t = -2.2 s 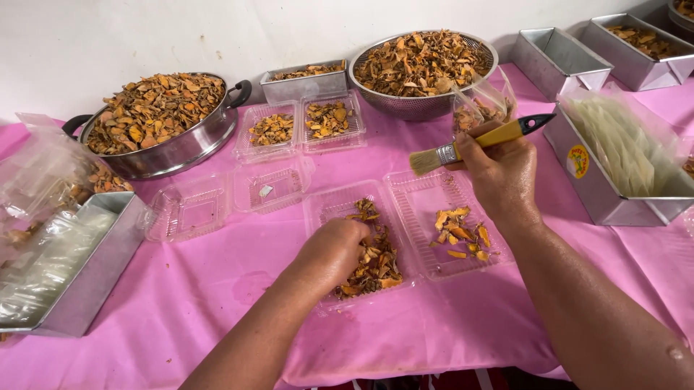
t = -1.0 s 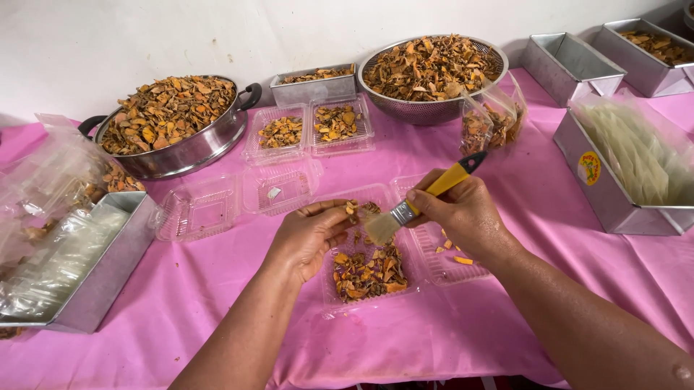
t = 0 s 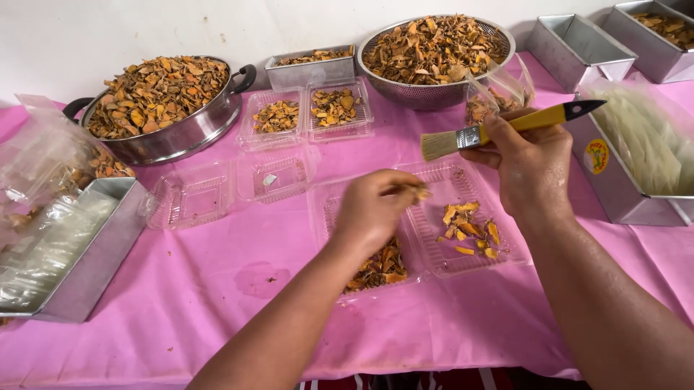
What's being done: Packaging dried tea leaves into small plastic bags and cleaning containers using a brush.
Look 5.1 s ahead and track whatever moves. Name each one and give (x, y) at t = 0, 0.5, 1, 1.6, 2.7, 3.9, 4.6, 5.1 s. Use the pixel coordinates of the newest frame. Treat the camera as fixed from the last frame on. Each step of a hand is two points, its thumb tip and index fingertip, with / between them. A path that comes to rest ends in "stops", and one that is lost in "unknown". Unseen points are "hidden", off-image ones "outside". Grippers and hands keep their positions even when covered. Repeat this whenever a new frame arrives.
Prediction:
yellow-handled paintbrush: (510, 126) (502, 133) (483, 142) (433, 180) (507, 127) (458, 160) (428, 185) (505, 128)
pinch of dried orange-brown pieces: hidden hidden hidden (353, 215) (390, 224) (376, 217) (362, 209) (460, 211)
left hand: (417, 193)/(421, 185) (389, 244)/(398, 242) (382, 249)/(390, 247) (347, 220)/(351, 211) (389, 225)/(397, 224) (374, 228)/(378, 217) (363, 209)/(361, 197) (437, 210)/(454, 217)
right hand: (488, 116)/(491, 124) (476, 125)/(483, 127) (457, 137)/(461, 139) (419, 179)/(420, 177) (484, 118)/(490, 121) (434, 157)/(436, 158) (412, 189)/(414, 184) (485, 118)/(491, 121)

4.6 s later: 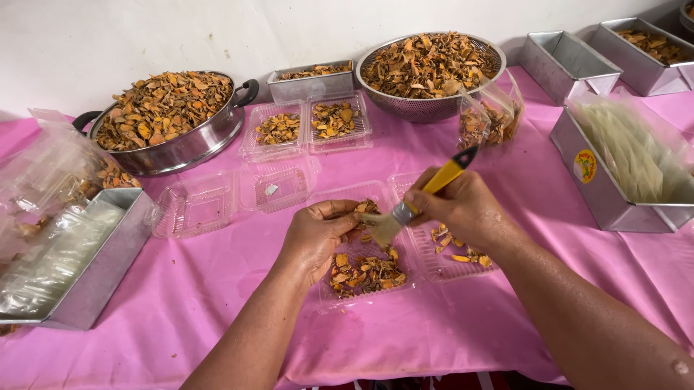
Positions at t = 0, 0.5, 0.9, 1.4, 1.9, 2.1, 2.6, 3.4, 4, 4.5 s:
yellow-handled paintbrush: (423, 194) (496, 140) (456, 159) (476, 155) (483, 149) (483, 151) (477, 159) (447, 173) (512, 133) (506, 137)
open clear plastic clamshell container: (408, 234) (408, 234) (408, 231) (430, 230) (429, 242) stops
pinch of dried orange-brown pieces: (361, 218) (455, 219) hidden hidden hidden hidden hidden hidden hidden hidden
pinch of dried orange-brown pieces: hidden hidden hidden hidden hidden hidden (387, 234) (382, 216) (468, 221) hidden
left hand: (362, 218)/(360, 206) (433, 218)/(449, 225) (436, 278)/(440, 260) (435, 293)/(437, 301) (403, 267)/(424, 255) (398, 284)/(404, 257) (387, 245)/(393, 238) (384, 216)/(379, 207) (471, 226)/(481, 221) (388, 221)/(401, 213)
right hand: (408, 198)/(410, 193) (477, 131)/(483, 133) (439, 164)/(444, 156) (466, 161)/(459, 161) (468, 150)/(465, 151) (467, 153)/(464, 146) (450, 159)/(448, 154) (435, 170)/(440, 168) (489, 124)/(494, 126) (483, 128)/(487, 127)

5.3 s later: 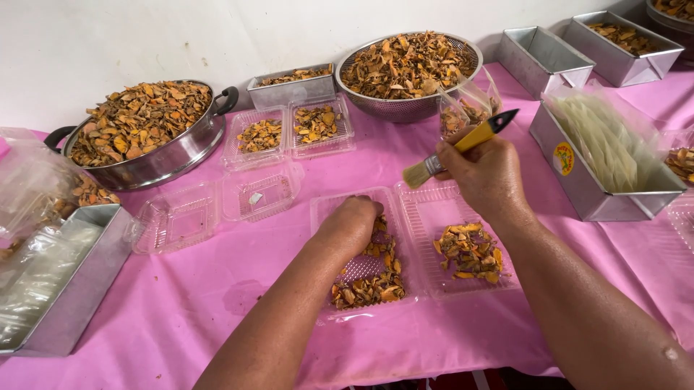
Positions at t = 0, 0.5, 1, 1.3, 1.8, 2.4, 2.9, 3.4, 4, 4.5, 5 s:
yellow-handled paintbrush: (460, 147) (439, 160) (418, 178) (423, 173) (418, 184) (419, 184) (413, 190) (487, 133) (482, 133) (472, 141) (470, 142)
pinch of dried orange-brown pieces: hidden (371, 216) (368, 221) (356, 222) (358, 216) (358, 217) (349, 221) (429, 209) (442, 217) stops
left hand: (370, 224)/(379, 220) (365, 231)/(364, 229) (368, 230)/(365, 220) (359, 229)/(355, 222) (359, 220)/(359, 216) (356, 222)/(357, 215) (347, 227)/(345, 217) (427, 216)/(427, 203) (418, 216)/(423, 218) (365, 254)/(366, 244) (369, 255)/(373, 249)
right hand: (439, 147)/(442, 144) (429, 166)/(431, 160) (402, 181)/(404, 178) (404, 173)/(406, 171) (402, 186)/(403, 187) (401, 183)/(405, 183) (395, 189)/(395, 191) (465, 125)/(470, 127) (462, 125)/(467, 128) (451, 133)/(457, 132) (448, 134)/(453, 134)

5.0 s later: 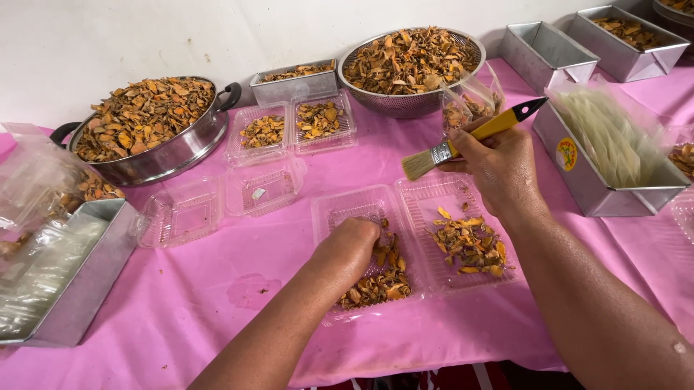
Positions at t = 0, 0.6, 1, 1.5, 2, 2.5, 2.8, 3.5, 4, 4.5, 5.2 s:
yellow-handled paintbrush: (473, 138) (431, 168) (418, 182) (455, 148) (493, 124) (483, 133) (481, 134) (410, 193) (416, 183) (432, 171) (436, 161)
pinch of dried orange-brown pieces: hidden (365, 227) (354, 215) (366, 215) (460, 205) hidden hidden hidden hidden hidden hidden
left hand: (371, 250)/(376, 245) (364, 231)/(366, 217) (357, 223)/(356, 212) (366, 223)/(363, 211) (443, 226)/(456, 227) (392, 277)/(391, 258) (384, 265)/(389, 259) (355, 230)/(354, 217) (363, 226)/(361, 216) (353, 220)/(347, 210) (414, 220)/(425, 220)
right hand: (451, 130)/(457, 130) (412, 165)/(417, 165) (400, 184)/(403, 181) (437, 147)/(442, 144) (469, 113)/(478, 117) (463, 120)/(464, 124) (459, 124)/(462, 127) (395, 195)/(398, 195) (398, 184)/(401, 184) (418, 173)/(419, 171) (423, 176)/(429, 171)

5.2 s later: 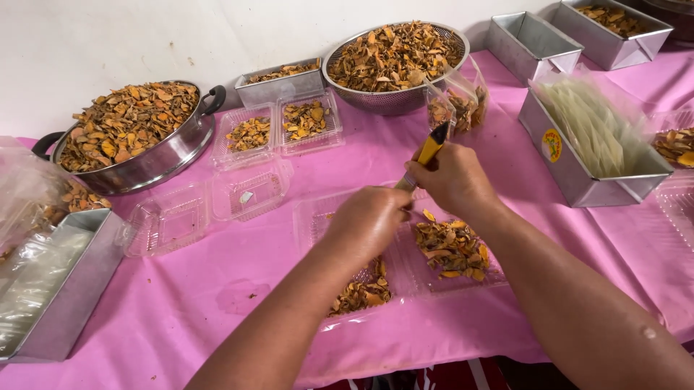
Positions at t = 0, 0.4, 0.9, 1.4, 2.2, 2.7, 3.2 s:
yellow-handled paintbrush: (423, 158) (430, 151) (427, 156) (432, 152) (410, 173) (392, 201) (405, 176)
open clear plastic clamshell container: (395, 242) (393, 227) (390, 237) stops
left hand: (401, 219)/(413, 219) (359, 263)/(367, 242) (338, 274)/(356, 253) (341, 280)/(347, 284) (338, 230)/(338, 219) (331, 226)/(330, 216) (336, 229)/(335, 217)
right hand: (410, 174)/(417, 168) (422, 157)/(425, 150) (421, 164)/(423, 157) (421, 160)/(423, 152) (388, 172)/(390, 174) (375, 204)/(378, 200) (380, 176)/(379, 175)

